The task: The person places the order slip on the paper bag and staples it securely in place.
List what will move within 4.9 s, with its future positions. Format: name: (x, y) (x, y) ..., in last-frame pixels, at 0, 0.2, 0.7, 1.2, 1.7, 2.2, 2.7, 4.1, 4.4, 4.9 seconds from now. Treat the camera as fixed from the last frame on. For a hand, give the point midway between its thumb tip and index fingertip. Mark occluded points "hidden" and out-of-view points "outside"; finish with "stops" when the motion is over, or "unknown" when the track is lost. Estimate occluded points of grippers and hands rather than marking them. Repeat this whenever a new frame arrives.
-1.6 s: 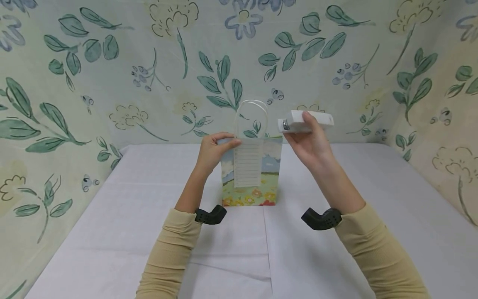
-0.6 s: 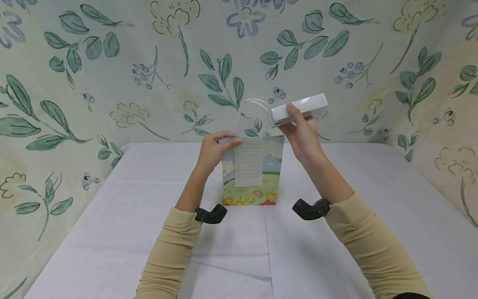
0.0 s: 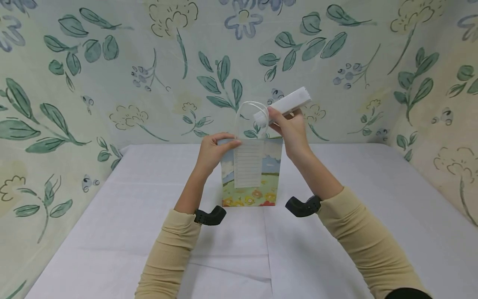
white stapler: (283, 106) (281, 106) (272, 107) (262, 112) (259, 115) (258, 115) (258, 116) (254, 121) stops
right hand: (280, 105) (277, 105) (269, 108) (260, 115) (256, 120) (255, 120) (255, 121) (253, 128) stops

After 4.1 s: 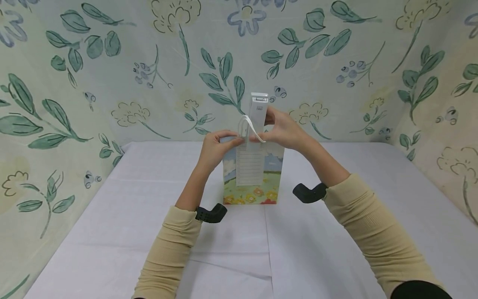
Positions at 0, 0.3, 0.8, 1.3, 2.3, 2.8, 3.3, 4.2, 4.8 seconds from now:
left hand: (246, 138) (246, 137) (253, 136) (257, 146) (257, 147) stops

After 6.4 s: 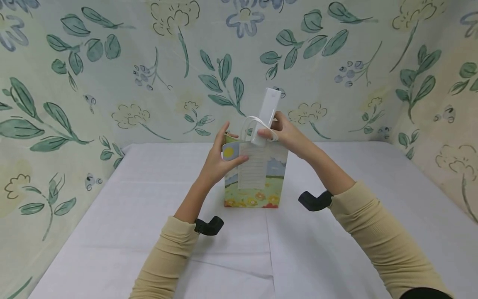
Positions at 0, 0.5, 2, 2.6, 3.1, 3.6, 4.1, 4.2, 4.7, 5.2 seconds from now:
white stapler: (266, 116) (276, 113) (326, 141) (333, 168) (333, 182) (329, 191) (332, 199) (333, 201) (328, 209) (321, 213)
left hand: (241, 139) (238, 142) (233, 152) (227, 156) (223, 161) (220, 166) (218, 168) (218, 169) (216, 175) (214, 180)
right hand: (263, 124) (273, 114) (327, 136) (343, 162) (351, 176) (347, 185) (350, 205) (351, 211) (346, 223) (336, 220)

